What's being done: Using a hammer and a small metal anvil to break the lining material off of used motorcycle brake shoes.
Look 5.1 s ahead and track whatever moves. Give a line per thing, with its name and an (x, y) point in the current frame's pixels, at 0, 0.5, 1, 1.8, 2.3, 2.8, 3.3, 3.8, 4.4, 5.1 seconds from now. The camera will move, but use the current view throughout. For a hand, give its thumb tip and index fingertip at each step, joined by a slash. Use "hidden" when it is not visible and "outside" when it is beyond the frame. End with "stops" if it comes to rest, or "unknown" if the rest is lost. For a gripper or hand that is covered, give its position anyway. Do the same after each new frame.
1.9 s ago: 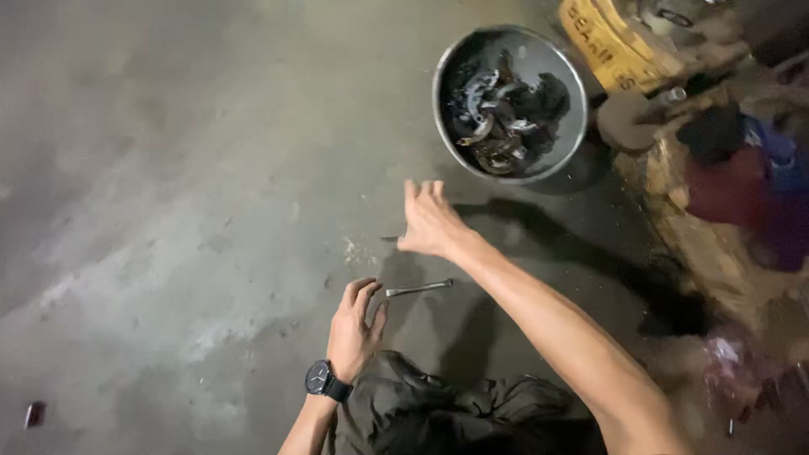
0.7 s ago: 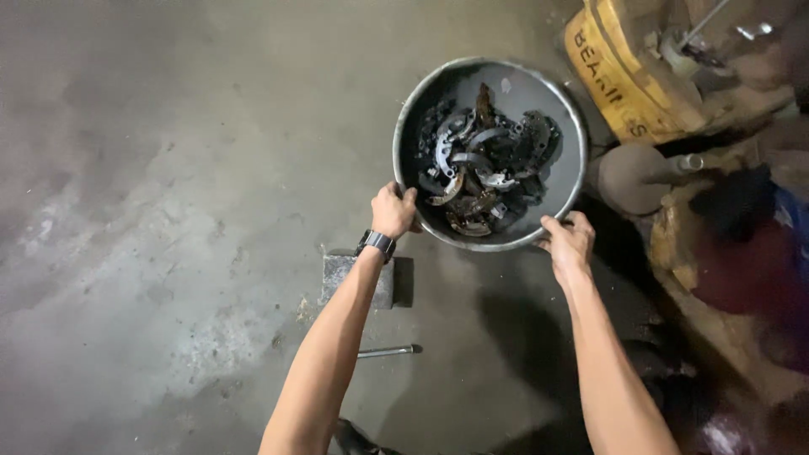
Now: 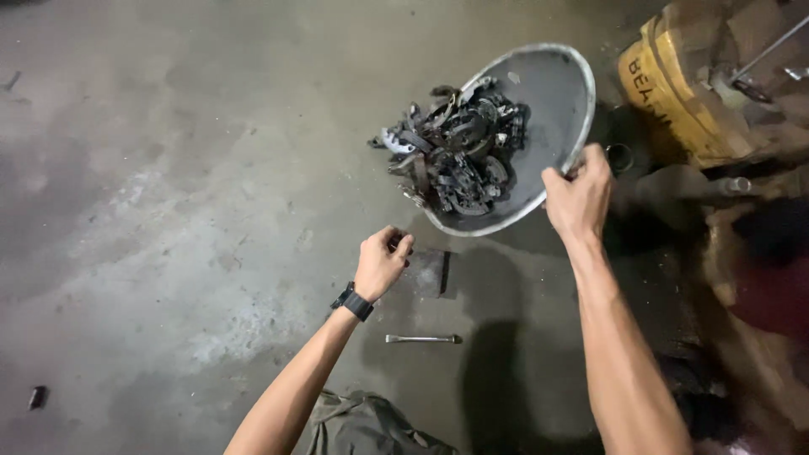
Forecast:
round metal basin: (506, 139) (475, 100) (402, 148) (198, 176) (219, 170) stops
steel chisel: (422, 339) (422, 339) (422, 339) (422, 339) (422, 339) (422, 339) (422, 339) (422, 339) (422, 339) (463, 300)
metal hammer: hidden hidden hidden hidden hidden hidden outside outside outside (557, 292)
olive green cloth: (367, 427) (367, 427) (367, 427) (367, 427) (412, 425) (408, 419) (408, 402) (418, 410) (465, 414) (412, 418)
heap of used brake shoes: (453, 149) (394, 132) (402, 137) (412, 142) stops
left hand: (409, 236)/(406, 241) (434, 213)/(437, 193) (360, 195)/(364, 192) (219, 257)/(222, 250) (275, 314)/(271, 284) (338, 412)/(340, 396) (354, 356)/(360, 325) (423, 365)/(427, 347) (375, 343)/(373, 327) (461, 302)/(458, 293)
right hand: (553, 169)/(568, 167) (441, 129)/(456, 109) (460, 145)/(477, 127) (537, 315)/(542, 310) (520, 447)/(522, 427) (494, 417)/(496, 402) (484, 388)/(488, 373) (464, 358)/(462, 339) (585, 402)/(594, 391) (552, 315)/(567, 303)

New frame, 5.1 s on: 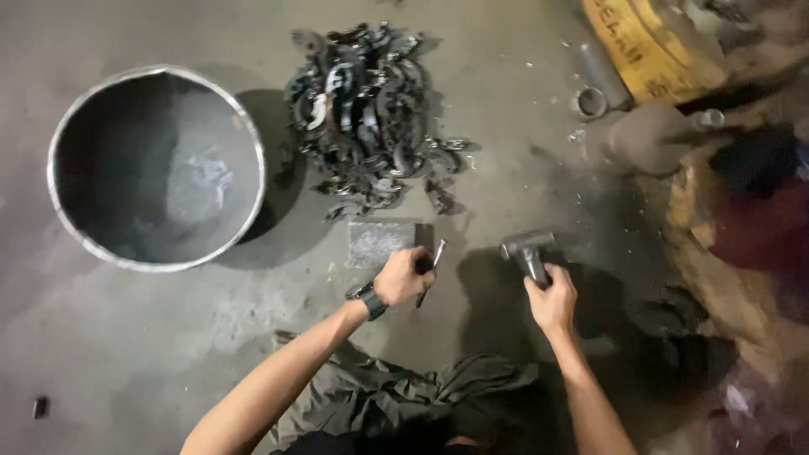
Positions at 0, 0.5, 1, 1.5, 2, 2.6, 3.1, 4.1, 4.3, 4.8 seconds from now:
steel chisel: (431, 270) (463, 244) (475, 191) stops
metal hammer: (531, 257) (528, 246) (528, 246) (528, 246) (531, 242) (534, 240) (532, 200) (439, 232) (430, 238) (430, 243)
curved brake shoe, silver side: (437, 196) (437, 196) (439, 187) (428, 230) (206, 149) (185, 168) (185, 168) (185, 168) (185, 168) hidden
curved dark brake shoe: hidden (353, 201) (353, 201) (353, 201) (353, 201) (353, 201) (350, 203) (193, 171) stops
curved dark brake shoe: hidden hidden hidden hidden hidden hidden hidden hidden (352, 134) (339, 188)
left hand: (430, 273)/(428, 264) (447, 260)/(447, 257) (407, 246)/(407, 245) (385, 241)/(401, 195) (211, 163)/(207, 154) (312, 205)/(302, 206) (348, 215)/(343, 205) (354, 143)/(358, 120) (351, 146)/(353, 126) (332, 203)/(359, 181)
right hand: (529, 280)/(543, 267) (462, 252)/(466, 247) (446, 200)/(447, 197) (450, 223)/(438, 237) (527, 253)/(545, 245) (531, 266)/(548, 264) (522, 226)/(541, 226) (434, 260)/(436, 262) (426, 269)/(431, 275) (426, 272)/(436, 280)

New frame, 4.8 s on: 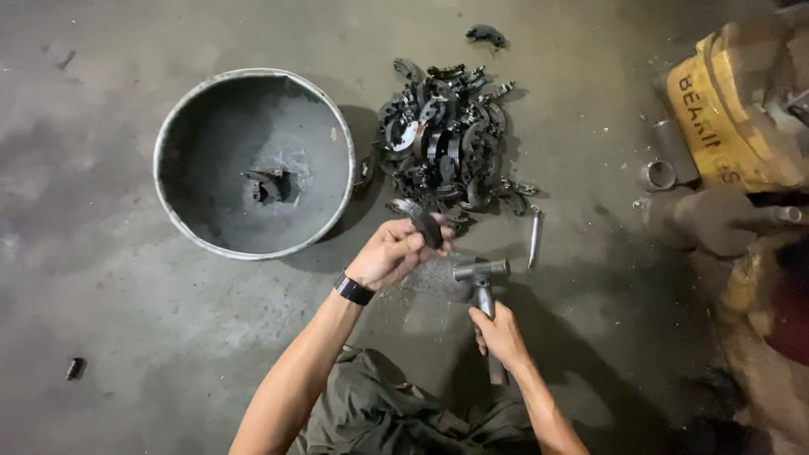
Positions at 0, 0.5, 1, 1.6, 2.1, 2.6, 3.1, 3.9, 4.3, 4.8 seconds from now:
curved dark brake shoe: (423, 224) (290, 174) (296, 185) (296, 185) (296, 185) (296, 185) (296, 185) hidden hidden hidden
curved worn brake shoe: hidden hidden (386, 195) (410, 223) (264, 195) (277, 207) (277, 207) hidden hidden hidden
curved grey brake shoe: hidden hidden hidden (445, 228) (445, 228) (446, 221) (422, 234) (266, 185) hidden hidden
curved grey brake shoe: hidden hidden hidden hidden hidden hidden hidden (397, 170) (420, 188) (270, 187)
left hand: (417, 238)/(440, 219) (277, 181)/(277, 173) (386, 217)/(393, 202) (391, 243)/(399, 250) (269, 205)/(264, 205) (432, 234)/(436, 224) (420, 246)/(415, 241) (399, 180)/(397, 177) (397, 199)/(400, 211) (337, 186)/(329, 197)
right hand: (471, 311)/(480, 320) (471, 311)/(478, 319) (470, 311)/(479, 320) (469, 312)/(480, 314) (469, 312)/(481, 318) (470, 311)/(480, 311) stops

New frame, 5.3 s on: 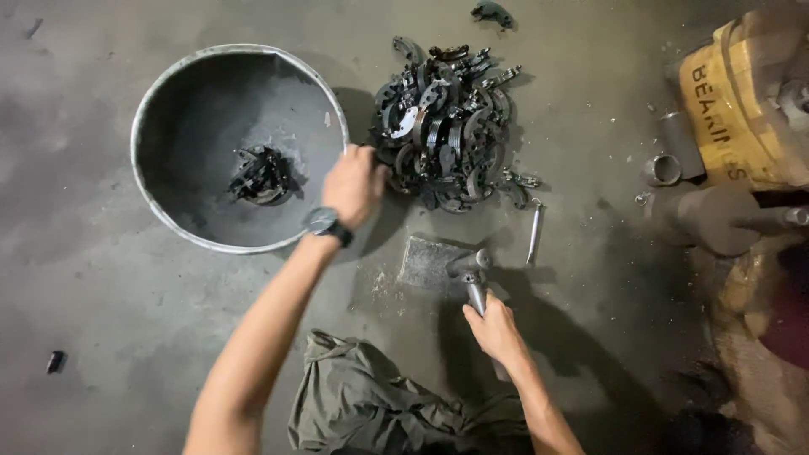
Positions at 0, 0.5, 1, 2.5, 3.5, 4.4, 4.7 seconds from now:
metal hammer: (471, 276) (468, 279) (469, 274) (471, 277) (468, 277) (478, 276) (498, 276)
curved dark brake shoe: (383, 164) (408, 163) (269, 168) hidden hidden hidden hidden
curved dark brake shoe: hidden hidden hidden (428, 225) (256, 198) hidden hidden
brake shoe with grey lining: hidden hidden hidden hidden hidden (420, 212) (430, 257)
left hand: (379, 171)/(369, 154) (407, 177)/(396, 157) (264, 181)/(266, 156) (405, 222)/(404, 201) (380, 186)/(395, 165) (417, 247)/(417, 235) (434, 282)/(425, 270)
right hand: (466, 307)/(476, 303) (465, 308)/(479, 297) (469, 305)/(482, 301) (466, 306)/(482, 299) (467, 308)/(481, 303) (474, 302)/(494, 283) (480, 301)/(482, 297)

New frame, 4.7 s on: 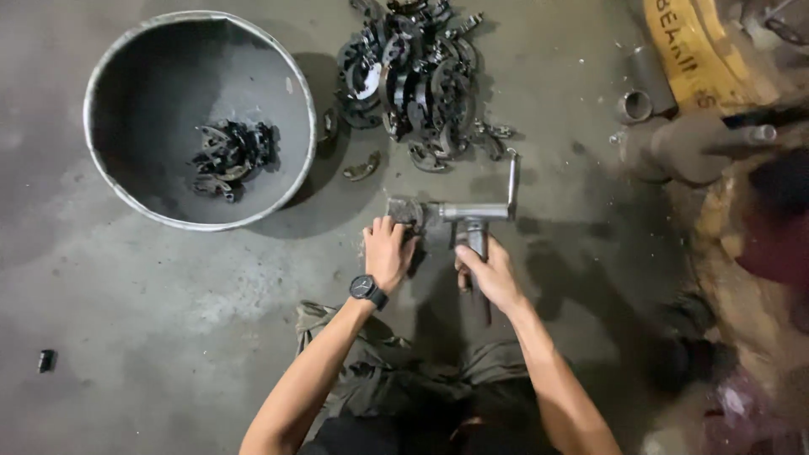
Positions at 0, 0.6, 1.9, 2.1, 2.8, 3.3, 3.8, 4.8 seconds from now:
metal hammer: (475, 225) (465, 227) (512, 247) (459, 214) (519, 254) (502, 238) (475, 205) (441, 234)
brake shoe with grey lining: (408, 215) (415, 220) (419, 229) (417, 226) (419, 228) (417, 226) (397, 211) (199, 124)
left hand: (414, 239)/(405, 228) (421, 242)/(414, 233) (419, 249)/(413, 240) (419, 248)/(412, 239) (418, 252)/(414, 240) (417, 247)/(410, 233) (397, 231)/(389, 221) (352, 186)/(352, 172)
right hand: (461, 251)/(463, 247) (451, 245)/(453, 254) (477, 245)/(472, 245) (449, 234)/(450, 238) (487, 246)/(478, 258) (482, 250)/(480, 254) (464, 227)/(475, 237) (441, 254)/(446, 262)

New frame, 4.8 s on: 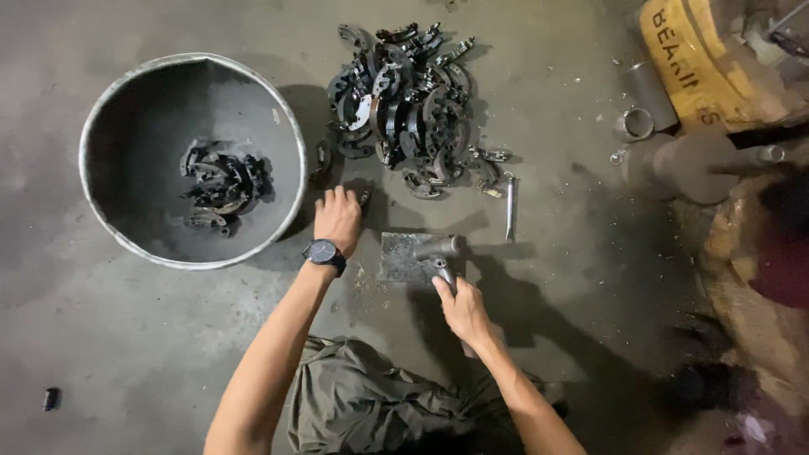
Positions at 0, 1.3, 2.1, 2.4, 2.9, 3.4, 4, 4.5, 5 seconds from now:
metal hammer: (439, 259) (435, 257) (435, 255) (432, 258) (430, 259) (458, 247) (509, 286) (514, 279) (452, 269)
brownish brake shoe: (359, 198) (185, 143) (185, 143) (185, 143) (185, 143) (185, 143) hidden hidden hidden
rusty brake shoe: (321, 158) (368, 202) (175, 168) stops
brake shoe with dark lining: (355, 149) (355, 149) (355, 149) (354, 149) (347, 161) (411, 247) (415, 251) (414, 252) (237, 213)
left hand: (347, 213)/(347, 199) (357, 215)/(366, 213) (362, 181)/(367, 161) (368, 165)/(365, 155) (362, 177)/(358, 172) (410, 275)/(403, 262) (418, 277)/(414, 263) (418, 279)/(414, 264) (265, 243)/(255, 213)
right hand: (438, 281)/(445, 287) (433, 272)/(444, 275) (433, 274)/(444, 279) (430, 276)/(440, 278) (428, 276)/(441, 279) (449, 266)/(452, 284) (478, 294)/(473, 301) (488, 289)/(484, 297) (447, 289)/(454, 294)

